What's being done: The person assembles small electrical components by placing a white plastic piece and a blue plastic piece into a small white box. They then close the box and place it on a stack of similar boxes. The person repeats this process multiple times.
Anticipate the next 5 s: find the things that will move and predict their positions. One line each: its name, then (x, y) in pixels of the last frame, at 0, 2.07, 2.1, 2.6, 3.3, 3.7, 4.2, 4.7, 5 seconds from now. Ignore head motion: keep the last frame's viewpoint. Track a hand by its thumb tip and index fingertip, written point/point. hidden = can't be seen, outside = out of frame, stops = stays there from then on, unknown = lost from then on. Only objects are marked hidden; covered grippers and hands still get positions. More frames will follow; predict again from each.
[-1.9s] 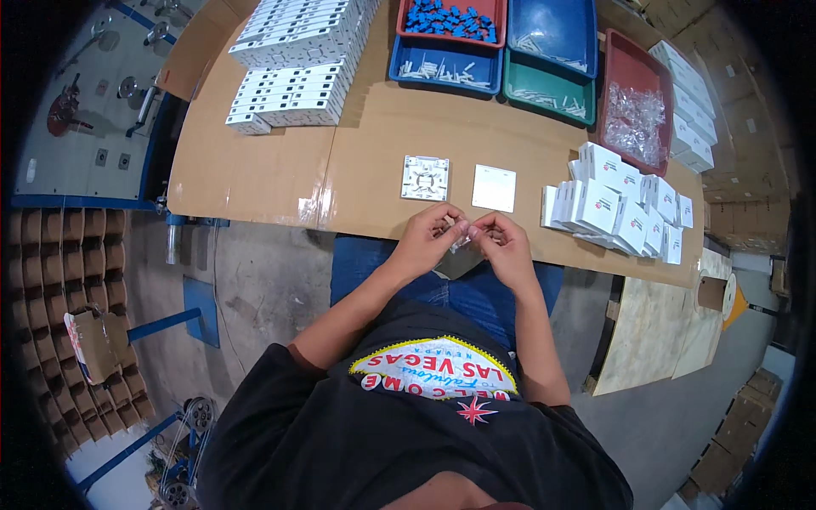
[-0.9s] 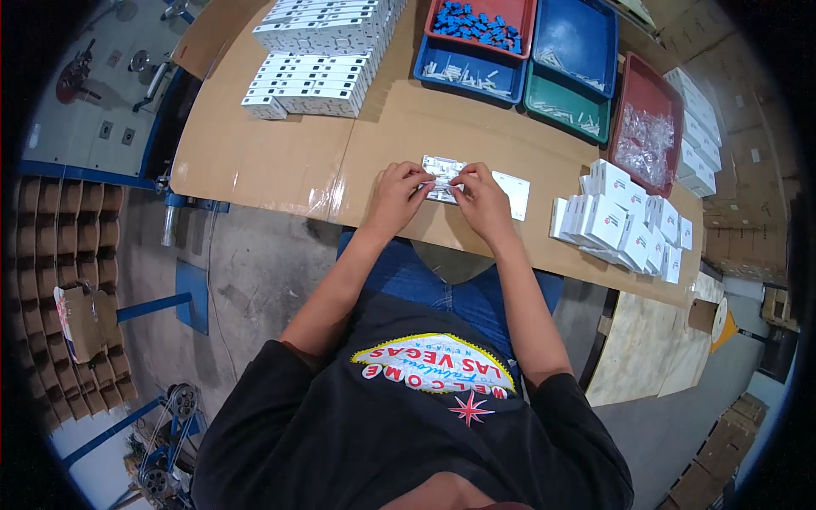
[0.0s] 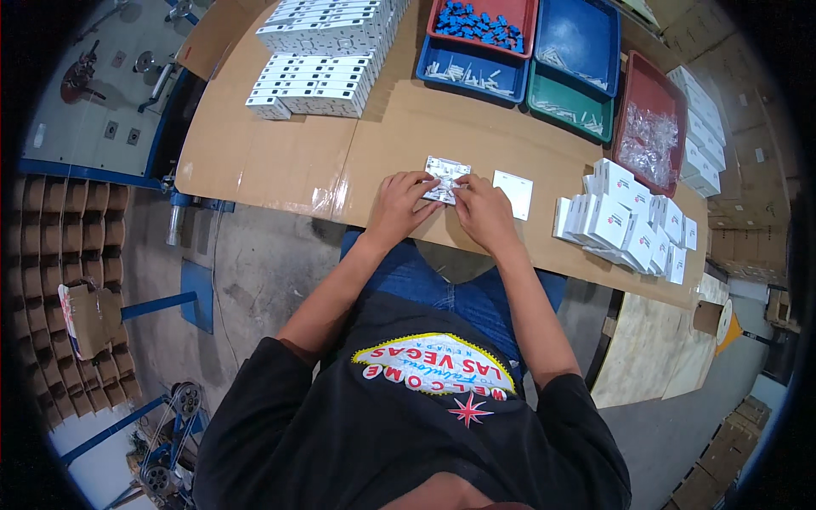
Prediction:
small blue plastic connector: hidden hidden hidden (500, 61) (457, 148) (435, 165) stops
left hand: (438, 203)/(436, 185) (449, 214)/(424, 166) stops
right hand: (458, 201)/(457, 195) (479, 41)/(499, 38) (481, 39)/(500, 36) (514, 73)/(501, 44) (463, 160)/(460, 139) (440, 176)/(440, 157) stops

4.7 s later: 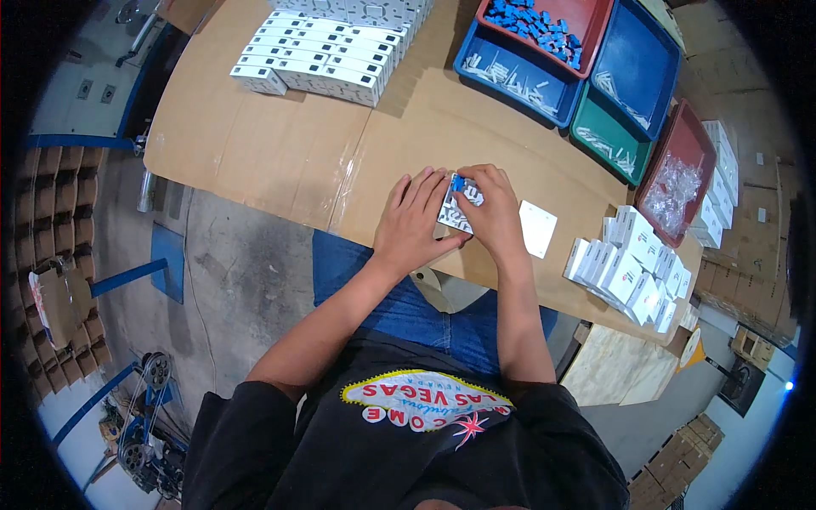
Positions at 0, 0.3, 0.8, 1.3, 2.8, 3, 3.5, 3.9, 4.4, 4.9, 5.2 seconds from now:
small clear plastic bag of parts: (456, 210) (456, 210) (456, 210) (456, 210) (462, 216) (467, 223) (478, 232) (483, 232) hidden hidden hidden
white square box base: (460, 205) (460, 205) (460, 205) (460, 205) (463, 215) (468, 222) (479, 231) stops
white square box lid: (534, 229) (534, 229) (534, 229) (534, 229) (555, 242) (574, 250) (571, 230) (581, 242) (521, 252) (505, 250) (505, 249)
small blue plastic connector: (458, 184) (458, 182) (458, 184) (458, 182) (438, 196) (445, 199) (462, 206) (469, 205) (484, 206) (480, 203) hidden
left hand: (465, 237)/(448, 175) (464, 235)/(448, 175) (462, 237)/(447, 176) (463, 234)/(446, 171) (420, 183)/(476, 180) (429, 187)/(481, 184) (451, 199)/(499, 197) (459, 201)/(503, 199) (469, 206)/(506, 205) stops
right hand: (460, 195)/(463, 176) (459, 193)/(462, 174) (459, 191)/(460, 177) (529, 214)/(545, 199) (553, 246)/(565, 240) (578, 249)/(583, 232) (602, 250)/(589, 214) (613, 251)/(596, 207) (494, 276)/(522, 228) (478, 280)/(498, 233) (477, 281)/(496, 234)

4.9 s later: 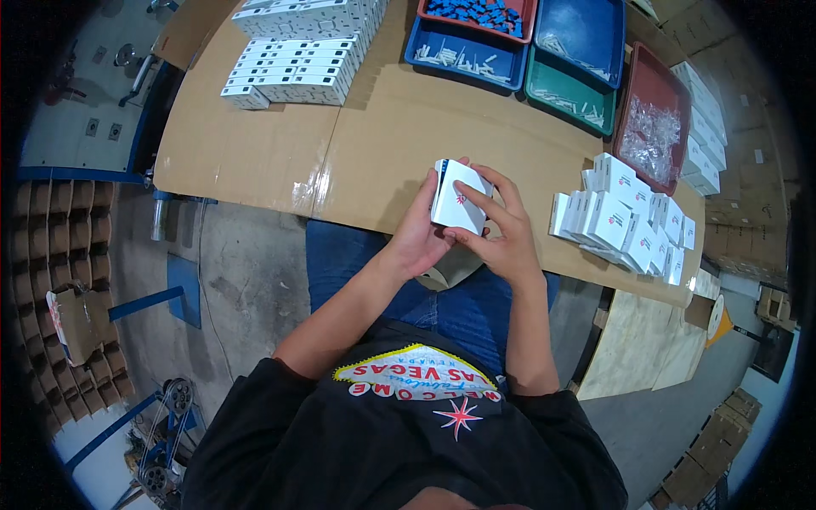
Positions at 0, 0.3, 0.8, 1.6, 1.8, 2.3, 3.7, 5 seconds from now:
white square box base: (446, 195) (446, 195) (453, 199) (452, 198) (449, 199) (455, 197) (472, 214) (483, 217)
white square box lid: (463, 196) (463, 197) (465, 199) (464, 199) (461, 200) (464, 196) (476, 201) (485, 209)
left hand: (430, 169)/(469, 165) (431, 169)/(471, 165) (434, 173)/(474, 178) (431, 173)/(471, 178) (429, 174)/(469, 181) (458, 204)/(464, 193) (456, 217)/(457, 182) (466, 219)/(464, 190)
right hand: (448, 238)/(457, 186) (449, 239)/(456, 187) (454, 240)/(459, 188) (452, 239)/(457, 189) (450, 241)/(455, 189) (457, 226)/(473, 176) (481, 227)/(493, 196) (488, 231)/(499, 203)

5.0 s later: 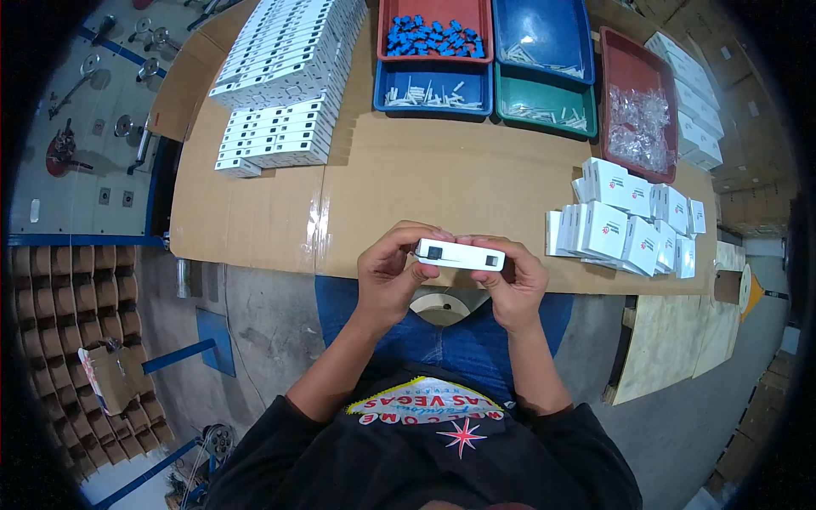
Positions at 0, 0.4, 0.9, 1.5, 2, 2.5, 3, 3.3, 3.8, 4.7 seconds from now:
white square box base: (459, 261) (459, 262) (460, 246) (450, 228) (452, 221) (305, 132) (229, 99) (240, 97) stops
white square box lid: (460, 252) (460, 253) (465, 229) (458, 229) (452, 217) (307, 121) (225, 92) (236, 90) stops
left hand: (438, 268)/(437, 238) (435, 267)/(434, 240) (439, 248)/(434, 213) (440, 246)/(430, 203) (379, 268)/(384, 243) (354, 281)/(355, 271) stops
right hand: (468, 272)/(475, 243) (467, 272)/(473, 242) (473, 255)/(482, 221) (480, 225)/(493, 198) (453, 221)/(447, 208) (314, 134)/(321, 100) (231, 103)/(225, 89) (244, 101)/(236, 89) (245, 99)/(236, 88) (253, 94)/(238, 88)

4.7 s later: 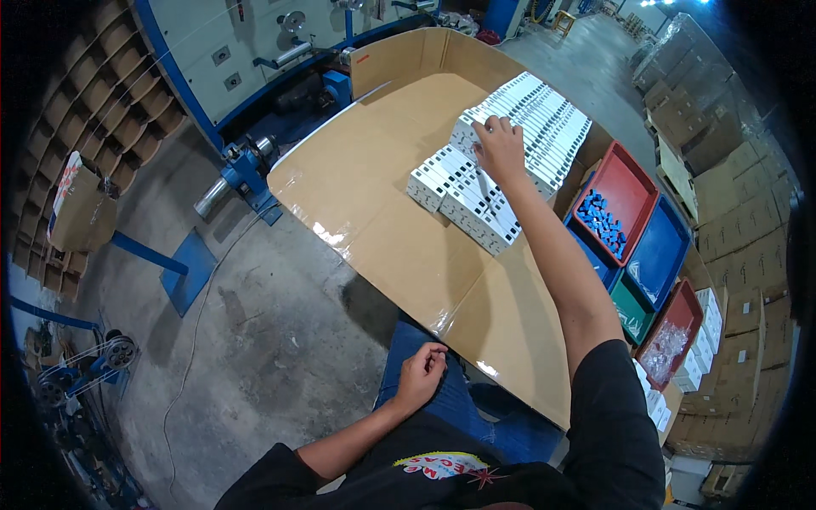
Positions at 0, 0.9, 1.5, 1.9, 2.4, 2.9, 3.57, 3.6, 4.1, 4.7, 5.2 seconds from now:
left hand: (442, 355)/(444, 350) (438, 353)/(441, 349) (477, 395)/(477, 394) (492, 390)/(494, 397) (476, 377)/(473, 383) (474, 384)/(466, 388) (490, 409)/(482, 402) (490, 409)/(482, 402) (480, 405)/(475, 393) (490, 411)/(482, 394) (572, 400)/(568, 390)
right hand: (479, 146)/(477, 131) (493, 205)/(499, 191) (540, 389)/(542, 382) (548, 378)/(552, 371) (540, 387)/(547, 380) (535, 389)/(543, 386) (539, 382)/(543, 379) (538, 381)/(543, 377) (589, 392)/(596, 382) (598, 415)/(624, 381) (597, 418)/(631, 379)

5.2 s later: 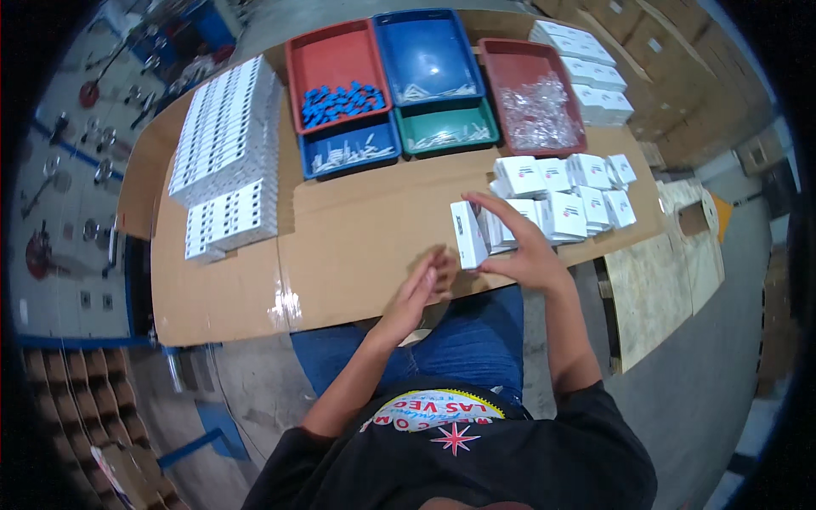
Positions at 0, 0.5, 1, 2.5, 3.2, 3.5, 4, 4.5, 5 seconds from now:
white square box with logo: (468, 235) (418, 263) (404, 280) (396, 279) (398, 285) (394, 279) (378, 286) stops
left hand: (438, 276)/(449, 259) (436, 304)/(400, 229) (366, 252)/(418, 251) (386, 273)/(416, 258) (390, 280)/(416, 268) (402, 292)/(374, 251) (404, 322)/(365, 262) (410, 325)/(361, 265) (404, 320)/(366, 271)
right hand: (481, 269)/(472, 198) (440, 321)/(441, 223) (416, 324)/(394, 266) (400, 311)/(386, 262) (409, 312)/(390, 265) (413, 303)/(402, 233) (383, 323)/(370, 261) (382, 304)/(367, 266) (387, 300)/(371, 272)

